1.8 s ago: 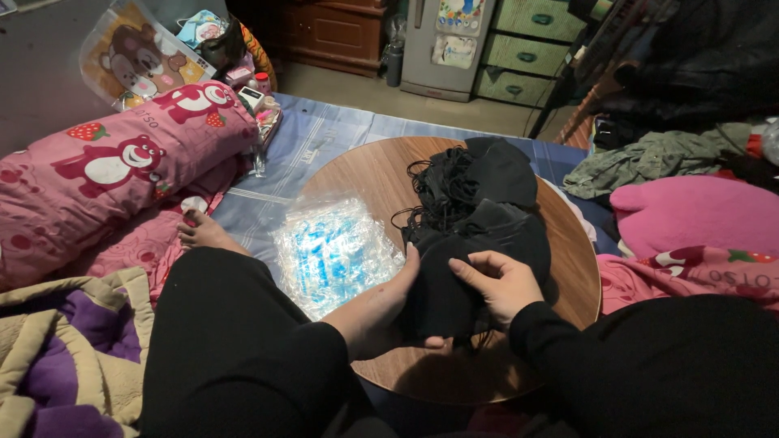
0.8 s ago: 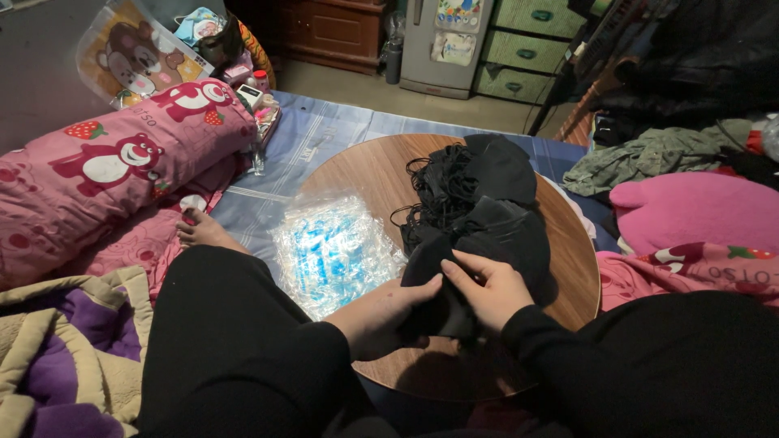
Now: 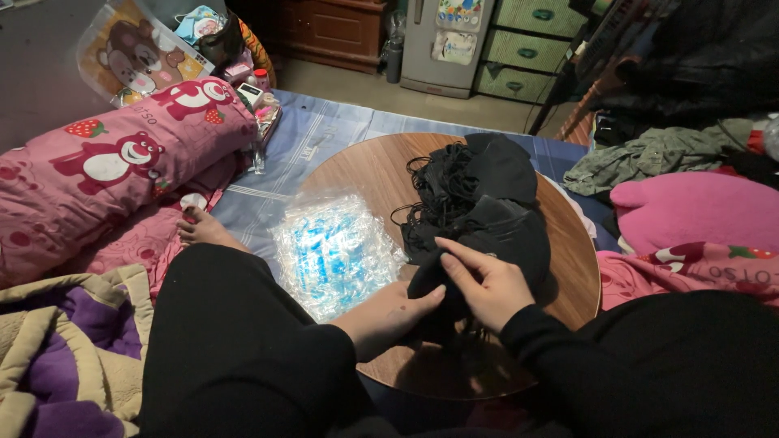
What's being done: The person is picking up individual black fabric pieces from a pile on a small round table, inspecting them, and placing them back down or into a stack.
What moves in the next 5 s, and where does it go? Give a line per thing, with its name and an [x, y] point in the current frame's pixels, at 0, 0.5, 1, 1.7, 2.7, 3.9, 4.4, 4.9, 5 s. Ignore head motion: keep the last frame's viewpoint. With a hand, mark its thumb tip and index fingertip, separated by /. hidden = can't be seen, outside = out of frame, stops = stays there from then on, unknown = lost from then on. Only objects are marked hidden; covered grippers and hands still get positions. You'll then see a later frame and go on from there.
stack of black face masks: [438, 290] [410, 265] [407, 262] [407, 267] [404, 265] [445, 288] [444, 284] [438, 283] [441, 293]
black face mask: hidden [479, 273] [479, 273] [471, 271] [463, 272] hidden hidden hidden hidden
left hand: [457, 284]/[446, 307] [415, 244]/[416, 277] [406, 240]/[407, 272] [407, 244]/[403, 276] [414, 250]/[411, 282] [454, 261]/[452, 292] [448, 291]/[447, 299] [450, 297]/[444, 303] [450, 306]/[444, 308]
right hand: [445, 262]/[440, 240] [485, 282]/[509, 267] [495, 307]/[518, 295] [490, 285]/[505, 283] [494, 235]/[489, 236] [454, 259]/[466, 258] [449, 258]/[461, 247] [443, 259]/[451, 246] [445, 253]/[454, 243]

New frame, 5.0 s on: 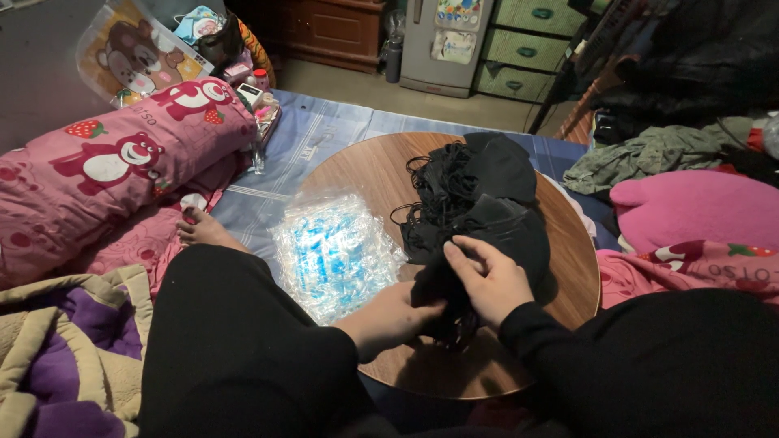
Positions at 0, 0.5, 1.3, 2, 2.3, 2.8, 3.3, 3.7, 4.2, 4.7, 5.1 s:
stack of black face masks: [441, 292] [450, 298] [406, 258] [408, 258] [409, 259] [408, 261] [404, 257] [408, 258] [411, 255] [413, 263] [442, 287]
black face mask: hidden hidden [480, 270] [476, 266] [478, 266] [481, 259] [492, 246] [451, 284] [461, 281] [463, 278] [447, 287]
left hand: [450, 305]/[443, 307] [449, 304]/[451, 320] [413, 247]/[414, 274] [411, 250]/[410, 273] [411, 252]/[410, 274] [410, 253]/[411, 275] [407, 250]/[408, 273] [420, 261]/[427, 279] [430, 260]/[433, 283] [423, 260]/[442, 293] [434, 263]/[452, 296]
right hand: [444, 252]/[453, 242] [466, 254]/[453, 259] [489, 307]/[514, 276] [495, 292]/[514, 279] [506, 282]/[518, 269] [511, 266]/[525, 267] [542, 228]/[549, 224] [474, 262]/[476, 245] [468, 253]/[476, 240] [480, 251]/[473, 245] [458, 261]/[461, 262]

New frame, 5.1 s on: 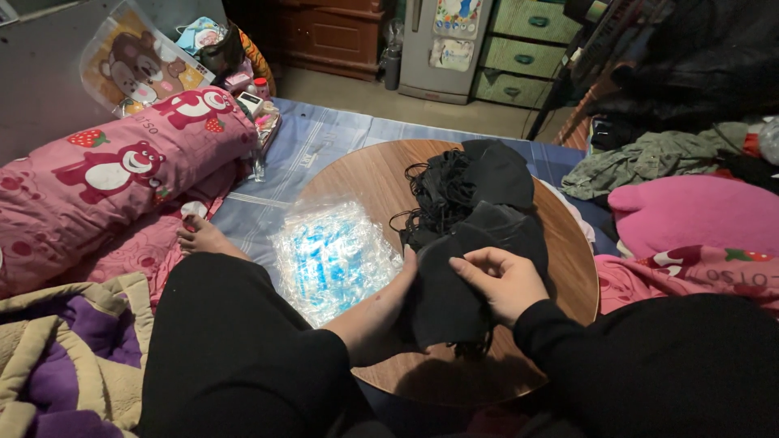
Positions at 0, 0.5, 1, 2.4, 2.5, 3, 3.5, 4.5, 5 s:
stack of black face masks: [443, 292] [442, 290] [438, 287] [422, 274] [421, 274] [419, 273] [443, 293] [445, 295] [438, 290]
black face mask: hidden hidden hidden [482, 269] [484, 265] [493, 254] [446, 293] hidden hidden
left hand: [435, 269]/[453, 301] [443, 290]/[450, 300] [440, 279]/[449, 300] [428, 268]/[425, 285] [428, 267]/[425, 284] [428, 266]/[422, 285] [418, 252]/[454, 294] [447, 294]/[453, 311] [444, 289]/[449, 298]
right hand: [459, 267]/[462, 268] [456, 268]/[462, 260] [457, 270]/[457, 253] [511, 276]/[525, 274] [515, 269]/[530, 268] [519, 222]/[525, 211] [455, 264]/[463, 255] [463, 257]/[468, 240] [456, 277]/[450, 245]

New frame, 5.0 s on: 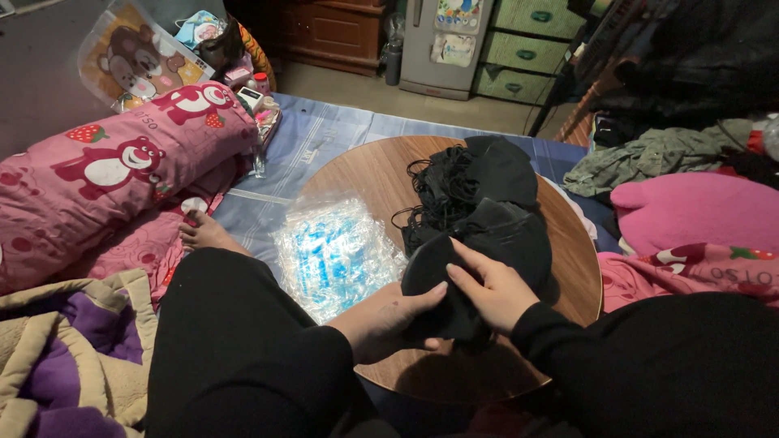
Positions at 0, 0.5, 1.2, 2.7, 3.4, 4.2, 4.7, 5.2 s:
stack of black face masks: [438, 287] [419, 264] [407, 261] [442, 298] [460, 291] stops
left hand: [444, 286]/[449, 295] [426, 259]/[421, 275] [416, 255]/[407, 269] [440, 311]/[450, 321] [352, 299]/[354, 284] [347, 287]/[348, 283] [346, 294]/[340, 285] [344, 296]/[346, 294]
right hand: [456, 274]/[450, 242] [469, 285]/[471, 275] [470, 431]/[453, 393] [454, 288]/[456, 267] [477, 271]/[471, 283] [476, 277]/[470, 287] [474, 278]/[467, 286] [473, 279]/[465, 284]

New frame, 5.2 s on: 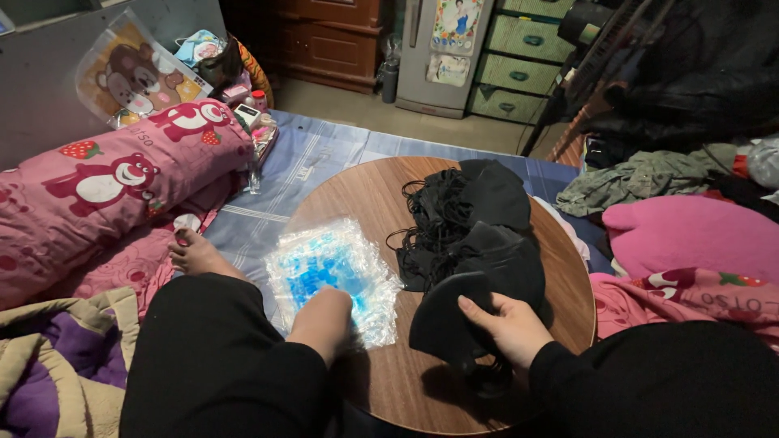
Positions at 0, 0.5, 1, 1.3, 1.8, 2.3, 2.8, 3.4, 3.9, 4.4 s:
stack of black face masks: [450, 320] [451, 322] [450, 322] [451, 322] [450, 324] [443, 315] [454, 307] [452, 317] [466, 308] [439, 320]
clear plastic bag with blue print: [329, 282] [329, 284] [329, 281] [330, 281] [330, 278] [389, 263] [429, 274] [418, 278] [429, 259] [438, 286]
left hand: [337, 318]/[339, 316] [341, 330]/[340, 320] [348, 328]/[349, 323] [349, 323]/[348, 316] [341, 321]/[343, 317] [377, 303]/[386, 298] [400, 295]/[395, 285] [391, 239]/[399, 255] [387, 237]/[392, 253] [428, 281]/[427, 288]
right hand: [467, 303]/[459, 308] [466, 304]/[458, 310] [466, 306]/[459, 311] [466, 307]/[458, 312] [466, 308]/[459, 314] [468, 291]/[448, 296] [471, 280]/[473, 293] [457, 288]/[458, 294] [465, 289]/[467, 287] [462, 330]/[439, 308]

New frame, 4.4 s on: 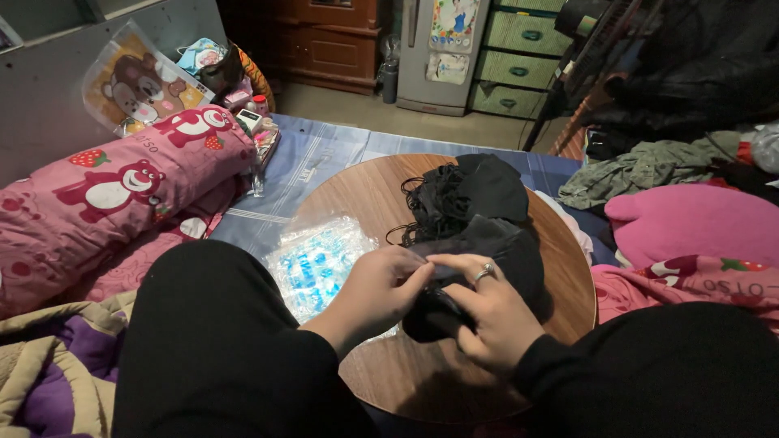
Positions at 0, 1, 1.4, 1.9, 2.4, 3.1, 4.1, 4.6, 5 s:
stack of black face masks: [438, 311] [449, 304] [452, 314] [449, 321] [459, 320] [464, 304] [462, 298] [468, 288] [471, 293]
clear plastic bag with blue print: [436, 277] [438, 268] [444, 270] [457, 262] [452, 269] [457, 275] [459, 267] [459, 258] [459, 257]
left hand: [426, 273]/[425, 279] [427, 264]/[437, 255] [432, 273]/[439, 269] [428, 275]/[428, 286] [438, 275]/[449, 264] [432, 278]/[438, 277] [429, 271]/[437, 259] [433, 275]/[439, 251] [439, 280]/[446, 255]
right hand: [461, 321]/[438, 299] [465, 281]/[458, 284] [467, 284]/[450, 296] [464, 296]/[451, 295] [467, 286]/[458, 300] [482, 279]/[463, 289] [477, 279]/[458, 284] [495, 270]/[485, 268] [484, 268]/[490, 263]

